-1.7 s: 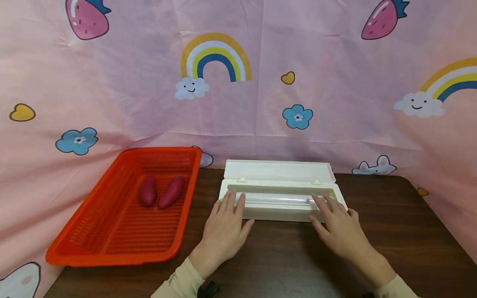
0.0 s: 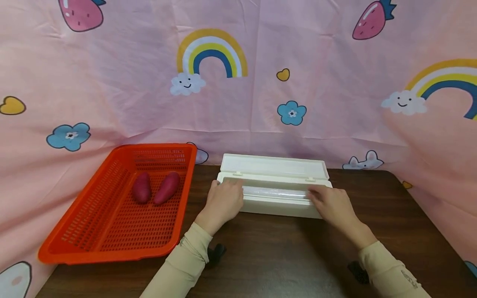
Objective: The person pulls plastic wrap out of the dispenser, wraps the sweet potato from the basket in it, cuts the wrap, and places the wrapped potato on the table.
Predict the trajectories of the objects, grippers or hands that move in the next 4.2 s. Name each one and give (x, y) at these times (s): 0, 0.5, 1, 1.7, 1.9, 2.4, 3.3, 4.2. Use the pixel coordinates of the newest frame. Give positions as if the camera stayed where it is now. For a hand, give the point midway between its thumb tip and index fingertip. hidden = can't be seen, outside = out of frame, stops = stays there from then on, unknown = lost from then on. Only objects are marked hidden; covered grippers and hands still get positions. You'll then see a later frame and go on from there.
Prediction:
right hand: (300, 192) (302, 188) (303, 185) (305, 187) (306, 187) (309, 189) (312, 187) (315, 186)

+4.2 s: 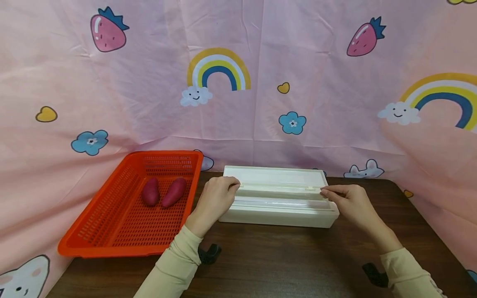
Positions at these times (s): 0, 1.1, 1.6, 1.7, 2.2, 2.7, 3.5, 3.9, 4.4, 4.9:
clear plastic wrap: (279, 195) (280, 194) (280, 192) (281, 192) (281, 191) (282, 189) (282, 186) stops
left hand: (232, 185) (231, 182) (231, 179) (231, 179) (230, 176) (231, 173) (230, 168) (230, 165) (230, 162) (230, 160)
right hand: (314, 191) (317, 187) (318, 183) (318, 183) (320, 181) (321, 176) (323, 173) (324, 171) (326, 168) (328, 166)

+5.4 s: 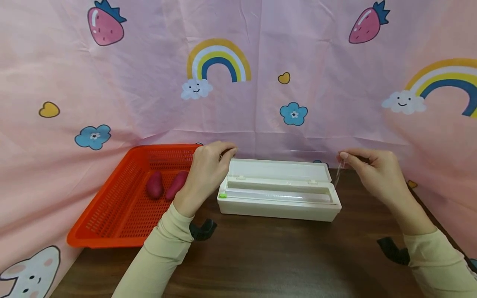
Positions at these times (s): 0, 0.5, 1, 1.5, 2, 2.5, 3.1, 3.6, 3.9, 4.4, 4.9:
clear plastic wrap: (284, 174) (285, 173) (286, 171) (286, 171) (288, 182) (285, 206) (283, 233) (281, 240) (281, 242) (278, 244) (277, 244)
left hand: (229, 150) (230, 146) (229, 141) (230, 142) (227, 168) (223, 213) (224, 262) (224, 274) (223, 276) (222, 282) (220, 285)
right hand: (331, 154) (334, 152) (336, 148) (338, 148) (345, 175) (348, 217) (337, 259) (325, 278) (318, 279) (313, 279) (314, 274)

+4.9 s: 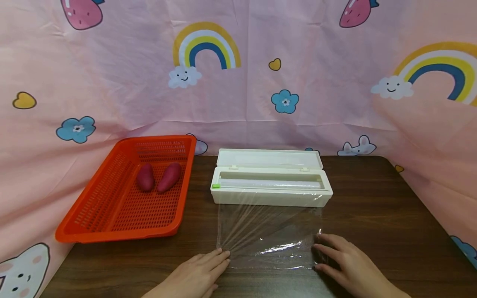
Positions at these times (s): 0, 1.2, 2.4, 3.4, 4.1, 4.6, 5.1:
purple sweet potato: (145, 178) (145, 178) (145, 178) (145, 179) (148, 177) (147, 166) (152, 156)
left hand: (216, 274) (213, 276) (158, 174) (142, 172) (148, 172) (147, 163) (152, 154)
right hand: (306, 258) (306, 263) (307, 265) (308, 269) stops

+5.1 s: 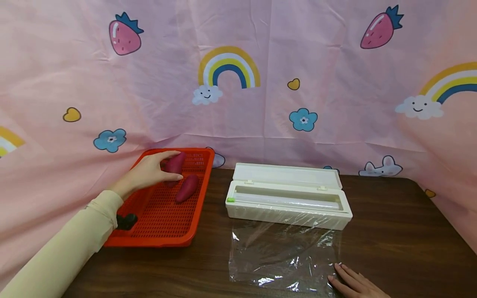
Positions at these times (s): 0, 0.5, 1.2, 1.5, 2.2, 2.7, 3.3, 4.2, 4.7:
clear plastic wrap: (285, 251) (285, 251) (285, 251) (285, 251) (285, 251) (285, 251) (285, 251) (283, 241) (280, 239)
purple sweet potato: (174, 166) (201, 168) (248, 192) (271, 213) (291, 258) (297, 266) stops
left hand: (175, 164) (201, 167) (248, 195) (271, 218) (288, 262) (292, 272) (293, 276) (292, 275) (292, 266)
right hand: (323, 293) (323, 293) (323, 291) (322, 289) (322, 288) (322, 289) (323, 287) (318, 276) (297, 264)

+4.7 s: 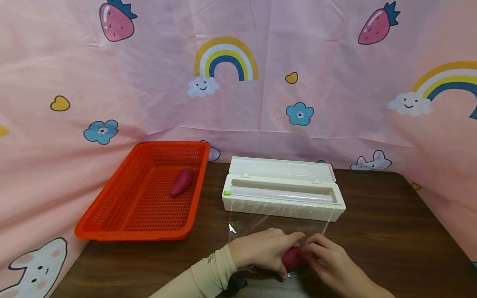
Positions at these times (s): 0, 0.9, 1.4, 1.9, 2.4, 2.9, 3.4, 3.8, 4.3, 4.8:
purple sweet potato: (292, 259) (294, 258) (292, 257) (289, 256) (284, 255) (281, 255) (281, 254) stops
left hand: (289, 258) (288, 256) (286, 255) (287, 252) (270, 248) (226, 273) (231, 262) (249, 252) (271, 246) (276, 244)
right hand: (294, 255) (299, 253) (294, 257) (284, 258) (283, 255) (282, 253) (281, 253) (282, 251) stops

